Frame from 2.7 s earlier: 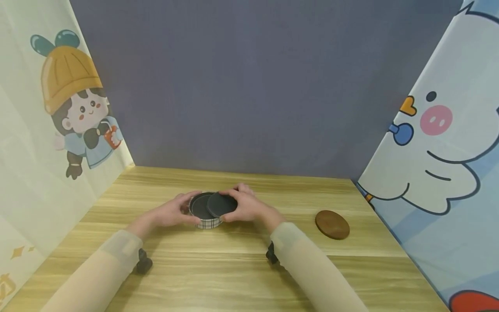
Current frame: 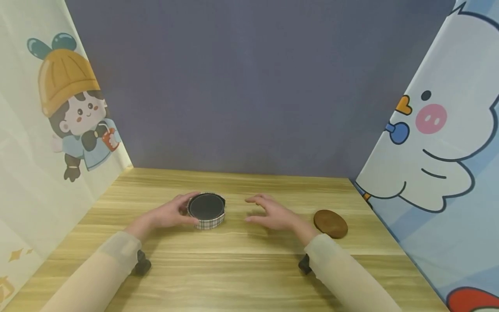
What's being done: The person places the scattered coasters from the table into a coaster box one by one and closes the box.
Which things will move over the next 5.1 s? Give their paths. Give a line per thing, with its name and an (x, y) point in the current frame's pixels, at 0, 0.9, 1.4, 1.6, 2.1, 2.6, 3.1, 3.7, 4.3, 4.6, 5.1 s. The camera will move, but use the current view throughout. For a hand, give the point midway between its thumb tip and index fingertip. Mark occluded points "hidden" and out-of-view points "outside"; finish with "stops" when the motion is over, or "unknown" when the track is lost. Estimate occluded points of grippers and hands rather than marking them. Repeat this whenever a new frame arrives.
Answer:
brown round coaster: (331, 224) (331, 224) (331, 224) (331, 224) (330, 223) (316, 220) (285, 213) (253, 206) (229, 203) (216, 205) (205, 206)
right hand: (247, 210) (330, 216) (340, 221) (336, 224) (332, 226) (316, 222) (286, 214) (253, 207) (230, 204) (217, 206) (205, 207)

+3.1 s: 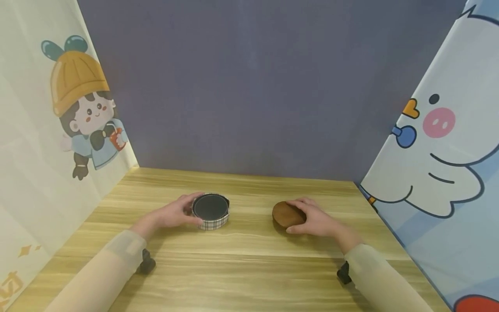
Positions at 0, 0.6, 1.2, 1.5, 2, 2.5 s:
brown round coaster: (289, 215) (257, 207) (234, 204) (221, 206) (210, 206) (209, 206)
right hand: (290, 216) (257, 208) (234, 205) (221, 206) (209, 207) (209, 207)

